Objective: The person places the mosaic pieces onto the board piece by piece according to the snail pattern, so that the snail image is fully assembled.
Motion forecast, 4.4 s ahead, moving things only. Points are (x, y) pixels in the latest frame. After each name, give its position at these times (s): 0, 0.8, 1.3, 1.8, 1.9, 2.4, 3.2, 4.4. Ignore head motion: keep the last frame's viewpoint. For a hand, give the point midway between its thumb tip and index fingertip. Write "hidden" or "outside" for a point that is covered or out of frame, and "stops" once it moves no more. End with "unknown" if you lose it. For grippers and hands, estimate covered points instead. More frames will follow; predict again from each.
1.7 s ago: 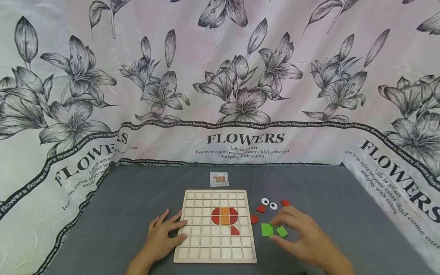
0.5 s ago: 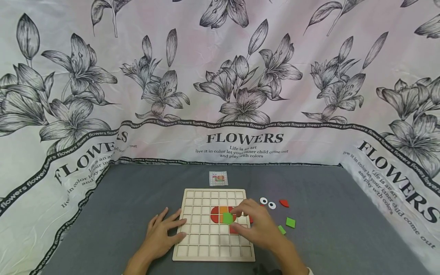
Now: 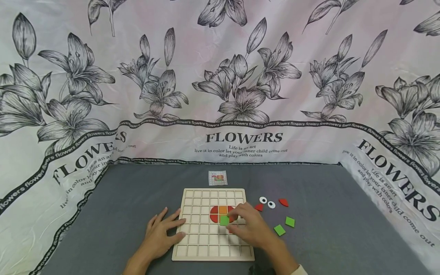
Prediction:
green square tile: (280, 230) (280, 230) (280, 230) (280, 230) (280, 230) (280, 230) (280, 230) (281, 218)
right hand: (230, 223) (230, 227) (230, 228) (235, 219) (239, 217) (266, 218) (281, 225) (283, 219)

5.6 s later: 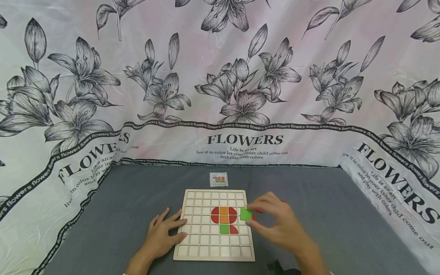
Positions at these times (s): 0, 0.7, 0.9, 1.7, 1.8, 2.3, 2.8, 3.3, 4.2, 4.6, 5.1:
green square tile: (246, 214) (224, 216) (220, 217) (215, 225) (215, 226) stops
right hand: (249, 216) (227, 217) (223, 218) (218, 224) (218, 225) (218, 227) (219, 225) (231, 212) (255, 214) (254, 217) (254, 223)

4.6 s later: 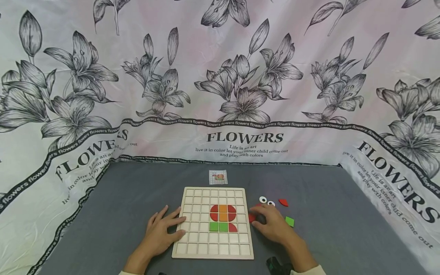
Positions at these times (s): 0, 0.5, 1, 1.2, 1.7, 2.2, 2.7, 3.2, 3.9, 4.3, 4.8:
red quarter-circle tile: (252, 218) (254, 224) (255, 222) (255, 221) (254, 212) (248, 209) (233, 212) (213, 213) (205, 218) (203, 224) (204, 225)
right hand: (253, 215) (253, 221) (257, 222) (257, 221) (255, 213) (250, 211) (234, 213) (216, 215) (207, 219) (205, 223) (206, 226)

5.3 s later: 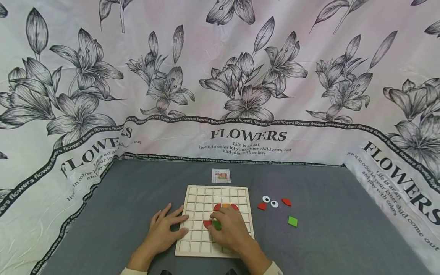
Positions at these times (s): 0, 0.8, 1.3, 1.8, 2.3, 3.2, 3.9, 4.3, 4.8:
green square tile: (293, 222) (293, 222) (293, 222) (293, 222) (293, 222) (291, 209) (253, 199) (228, 198) (211, 204)
right hand: (214, 220) (226, 209) (251, 198) (279, 201) (290, 212) (291, 210) (256, 201) (230, 201) (214, 205)

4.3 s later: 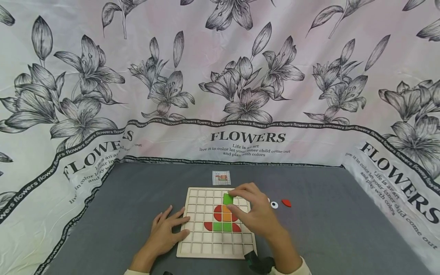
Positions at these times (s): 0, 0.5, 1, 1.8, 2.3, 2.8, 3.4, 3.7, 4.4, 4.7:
green square tile: (228, 199) (212, 205) (208, 217) stops
right hand: (230, 201) (214, 206) (211, 215) (220, 203) (248, 188) (265, 191) (263, 205) stops

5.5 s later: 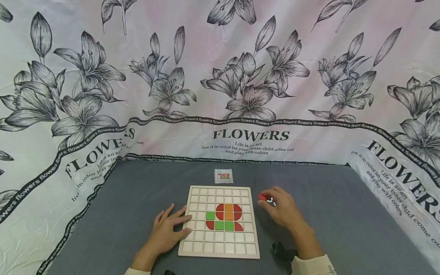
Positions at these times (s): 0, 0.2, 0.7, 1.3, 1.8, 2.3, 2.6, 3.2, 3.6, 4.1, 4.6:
red quarter-circle tile: (262, 198) (262, 198) (258, 197) (233, 191) (214, 196) (212, 204) stops
right hand: (262, 198) (262, 197) (256, 197) (230, 190) (213, 195) (211, 205) (210, 206) (213, 201) (226, 188) (251, 184) (283, 187)

